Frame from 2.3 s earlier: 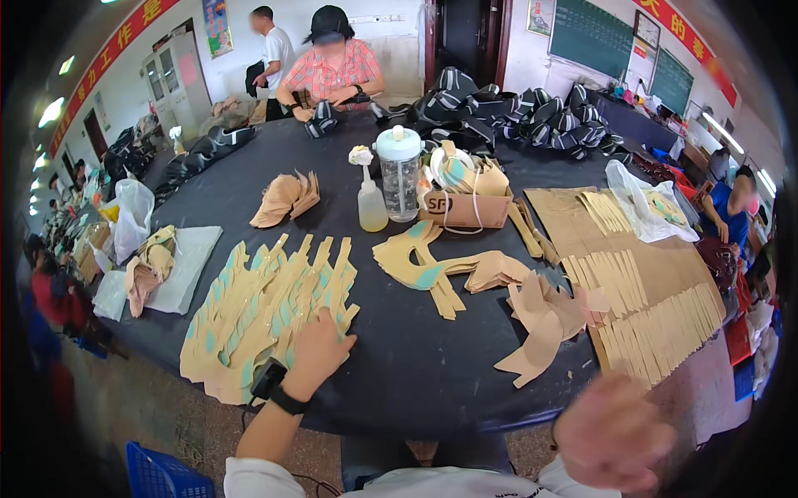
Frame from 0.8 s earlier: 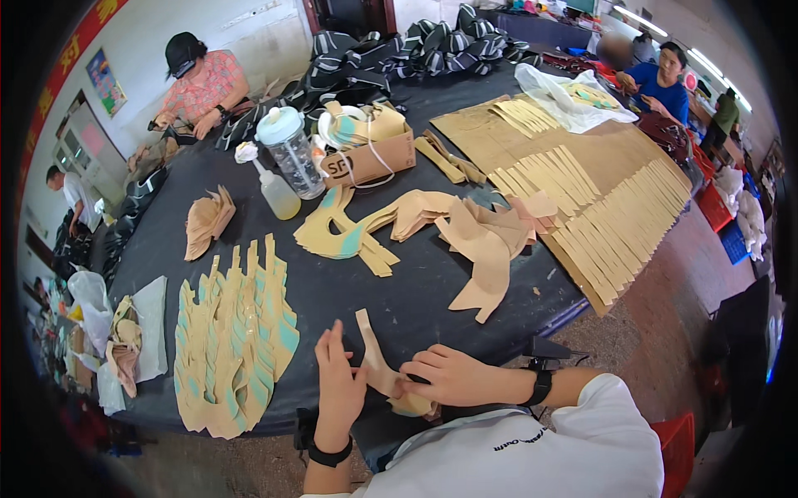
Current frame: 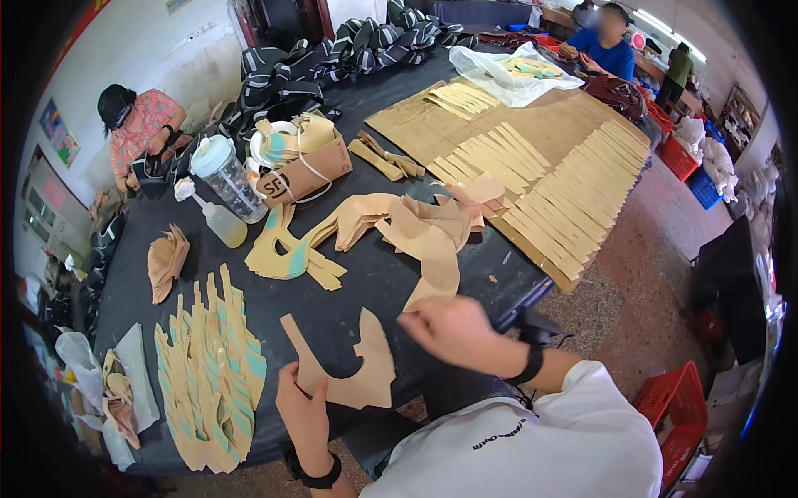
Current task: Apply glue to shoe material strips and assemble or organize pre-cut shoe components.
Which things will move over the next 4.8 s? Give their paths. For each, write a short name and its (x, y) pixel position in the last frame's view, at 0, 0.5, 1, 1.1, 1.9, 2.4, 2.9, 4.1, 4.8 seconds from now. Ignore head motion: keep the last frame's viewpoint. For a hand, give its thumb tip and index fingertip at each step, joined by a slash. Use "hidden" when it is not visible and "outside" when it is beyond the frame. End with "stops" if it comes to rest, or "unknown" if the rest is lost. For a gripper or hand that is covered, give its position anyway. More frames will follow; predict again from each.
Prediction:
curved tan shoe upper with teal patches: (349, 388) (359, 387) (365, 387) (362, 389) (359, 391) (357, 387) (363, 387) (368, 387) (332, 386)
narrow tan strip: hidden (503, 233) (341, 369) (330, 413) (320, 376) (316, 361) (325, 358) (325, 358) (313, 357)
pinkish-beige winged shoe piece: (434, 255) (434, 255) (434, 255) (434, 255) (434, 255) (434, 255) (403, 239) (339, 278) (330, 277)
left hand: (325, 384)/(301, 370) (347, 390)/(325, 370) (334, 364)/(335, 357) (339, 356)/(339, 353) (351, 350)/(349, 353) (265, 360)/(254, 357) (318, 335)/(305, 325) (333, 321)/(333, 332) (375, 376)/(369, 369)
right hand: (416, 315)/(430, 316) (499, 248)/(502, 244) (376, 359)/(369, 355) (381, 359)/(373, 353) (382, 365)/(364, 353) (389, 356)/(365, 354) (414, 277)/(405, 269) (364, 317)/(347, 314) (353, 293)/(346, 290)

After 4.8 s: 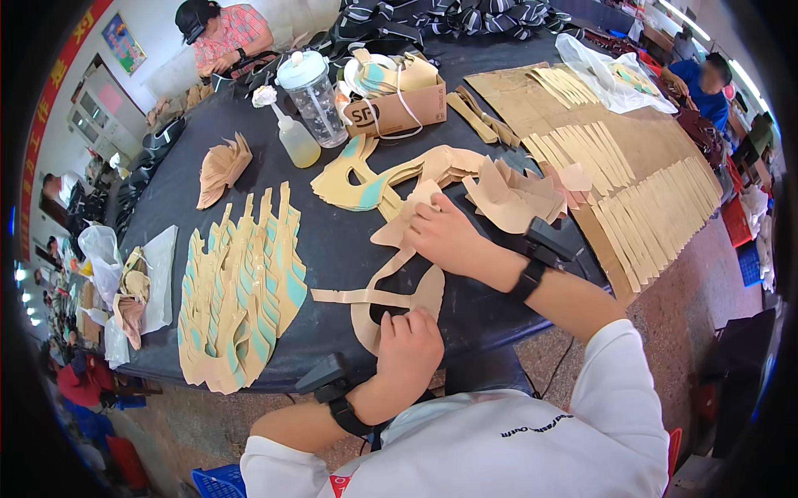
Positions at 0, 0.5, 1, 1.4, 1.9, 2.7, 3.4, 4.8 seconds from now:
curved tan shoe upper with teal patches: (370, 331) (344, 186) (351, 196) (351, 200) (350, 198) (343, 195) stops
curved tan shoe upper with teal patches: hidden hidden hidden hidden hidden (322, 310) (402, 329) (403, 333)
narrow tan strip: (362, 296) (379, 192) (380, 201) (375, 212) (381, 205) stops
pinkish-beige winged shoe piece: (409, 218) (442, 165) stops
left hand: (419, 333)/(416, 324) (329, 170)/(342, 155) (342, 176)/(352, 160) (332, 173)/(334, 160) (339, 191)/(339, 177) (304, 293)/(302, 295) (378, 340)/(364, 317) (403, 290)/(401, 296)
right hand: (422, 242)/(417, 237) (443, 132)/(444, 134) (443, 149)/(452, 153) (400, 184)/(413, 170) (405, 218)/(417, 212) (323, 291)/(313, 280) (543, 219)/(544, 208) (440, 307)/(429, 298)

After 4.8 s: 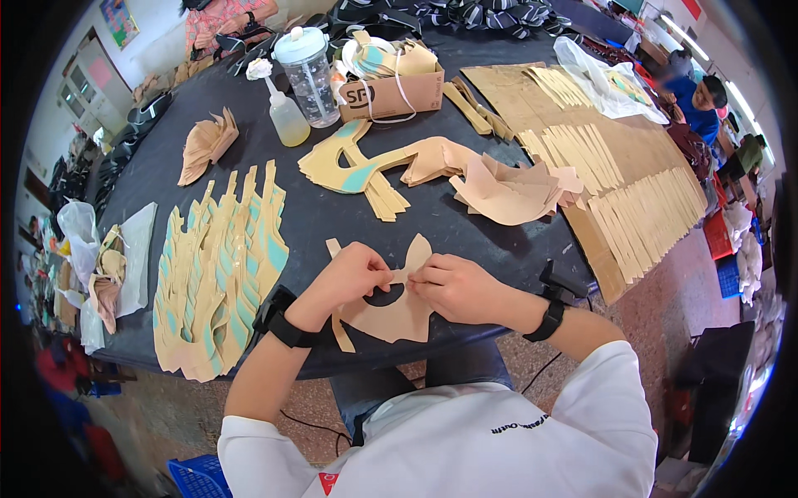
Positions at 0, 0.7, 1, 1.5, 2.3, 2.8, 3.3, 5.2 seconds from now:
curved tan shoe upper with teal patches: (389, 321) (388, 320) (391, 319) (391, 319) (389, 317) (388, 317) (387, 317) (339, 173)
narrow tan strip: (339, 321) (341, 322) (358, 276) (358, 276) (358, 276) (358, 276) (358, 276) (377, 192)
pinkish-beige winged shoe piece: (501, 199) (501, 199) (501, 199) (425, 192) (412, 225) (404, 228) (400, 228) (440, 158)
left hand: (388, 276)/(386, 282) (384, 281)/(377, 287) (300, 281)/(283, 284) (350, 244)/(347, 244) (356, 252)/(358, 255) (360, 260)/(357, 261) (360, 259)/(357, 262) (328, 155)/(339, 140)
right hand: (427, 295)/(416, 285) (420, 295)/(409, 284) (433, 257)/(422, 250) (408, 224)/(404, 215) (411, 263)/(404, 252) (401, 262)/(391, 251) (401, 266)/(389, 253) (383, 193)/(389, 182)

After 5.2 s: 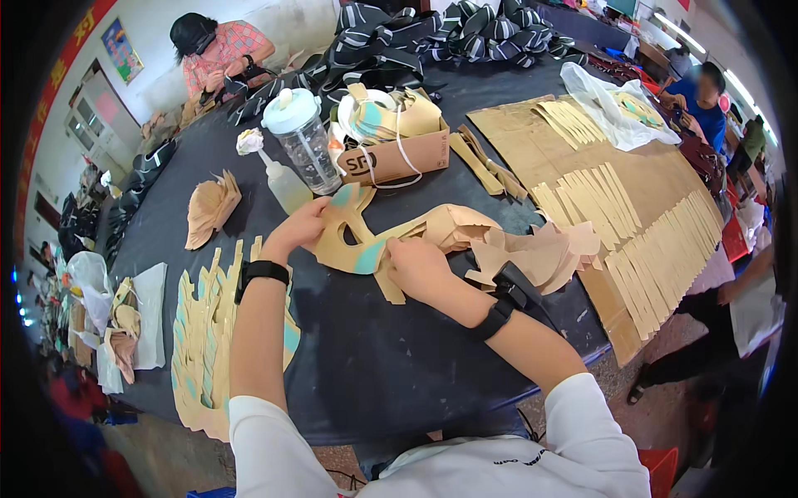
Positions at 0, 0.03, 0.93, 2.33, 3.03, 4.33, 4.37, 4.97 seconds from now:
curved tan shoe upper with teal patches: (342, 253) (340, 255) (336, 269) stops
curved tan shoe upper with teal patches: hidden hidden (268, 319) (435, 443) (422, 440) (416, 428) (431, 431) (408, 448)
narrow tan strip: hidden hidden hidden (618, 290) (382, 439) (387, 394) (397, 395) (364, 415)
pinkish-beige winged shoe piece: hidden hidden (517, 277) (517, 277) (517, 277) (517, 277) (517, 277) (506, 262)
left hand: (331, 225)/(341, 207) (333, 224)/(344, 207) (282, 347)/(277, 348) (412, 406)/(405, 384) (415, 364)/(413, 365) (385, 386)/(371, 370) (399, 442)/(387, 430) unknown
right hand: (389, 268)/(395, 256) (389, 272)/(394, 259) (311, 337)/(296, 325) (606, 277)/(611, 273) (453, 373)/(444, 365) (453, 371)/(443, 363) (452, 370)/(442, 364) (485, 275)/(485, 268)

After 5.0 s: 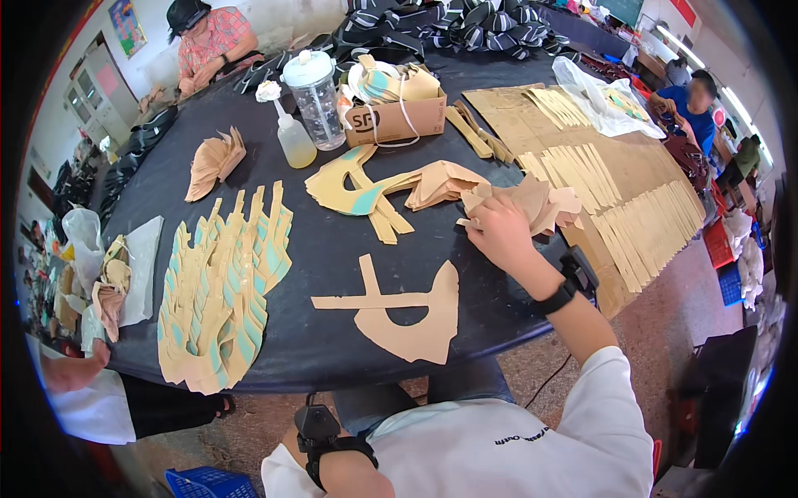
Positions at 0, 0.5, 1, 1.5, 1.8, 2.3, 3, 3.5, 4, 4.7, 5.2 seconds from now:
curved tan shoe upper with teal patches: (411, 341) (406, 349) (366, 364) (360, 364) (365, 363) (364, 366) (368, 362) (369, 361) (347, 340) (343, 208) (340, 204)
narrow tan strip: (370, 301) (373, 308) (373, 311) (380, 311) (378, 325) (372, 329) (377, 332) (377, 332) (368, 293) (366, 227) (372, 221)
pinkish-beige winged shoe piece: (496, 205) (474, 220) (441, 237) (446, 249) (448, 248) (452, 249) (450, 250) (447, 252) (440, 249) (435, 191) (447, 177)
left hand: outside (399, 371)/(410, 354) (370, 326)/(364, 309) (396, 300)/(384, 286) (401, 286)/(392, 285) (398, 290)/(396, 290) (404, 286)/(400, 287) (404, 283)/(401, 286) (364, 374)/(382, 358) (347, 157)/(342, 157) (337, 173)/(329, 158)
right hand: (477, 225)/(477, 218) (443, 242)/(449, 239) (431, 281)/(432, 275) (438, 292)/(433, 282) (442, 299)/(431, 283) (439, 299)/(430, 282) (440, 299)/(429, 283) (430, 298)/(423, 283) (442, 284)/(439, 275) (435, 159)/(432, 157) (376, 234)/(385, 228)

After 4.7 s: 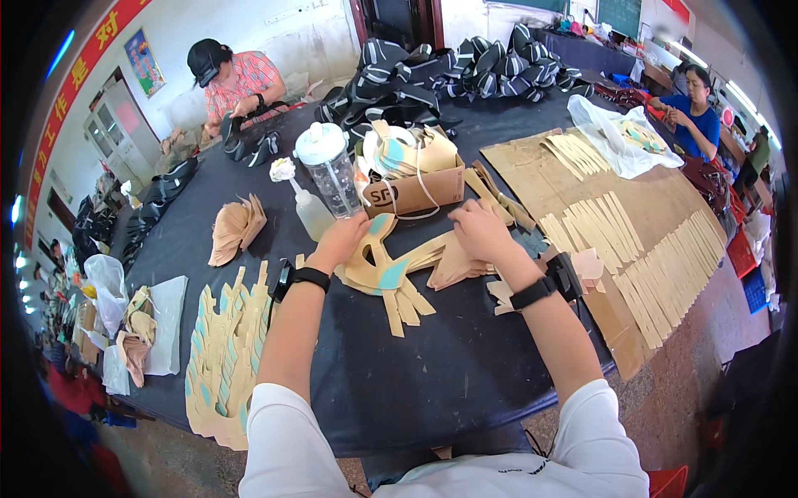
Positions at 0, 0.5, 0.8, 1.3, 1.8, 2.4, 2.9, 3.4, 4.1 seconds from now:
curved tan shoe upper with teal patches: hidden hidden hidden hidden hidden (302, 304) (304, 297) (404, 369) (424, 409)
pinkish-beige winged shoe piece: (456, 259) (469, 247) stops
left hand: (367, 223)/(362, 221) (358, 237)/(350, 221) (360, 232)/(352, 225) (354, 230)/(346, 223) (331, 249)/(322, 245) (305, 326)/(293, 322) (321, 312)/(316, 314) (319, 339)/(312, 327) (377, 409)/(354, 387)
right hand: (456, 225)/(453, 222) (399, 305)/(408, 296) (398, 303)/(408, 295) (413, 290)/(418, 287) (394, 276)/(389, 266) (371, 295)/(369, 283) (340, 339)/(332, 333) (448, 284)/(381, 316) (528, 336)/(537, 344)

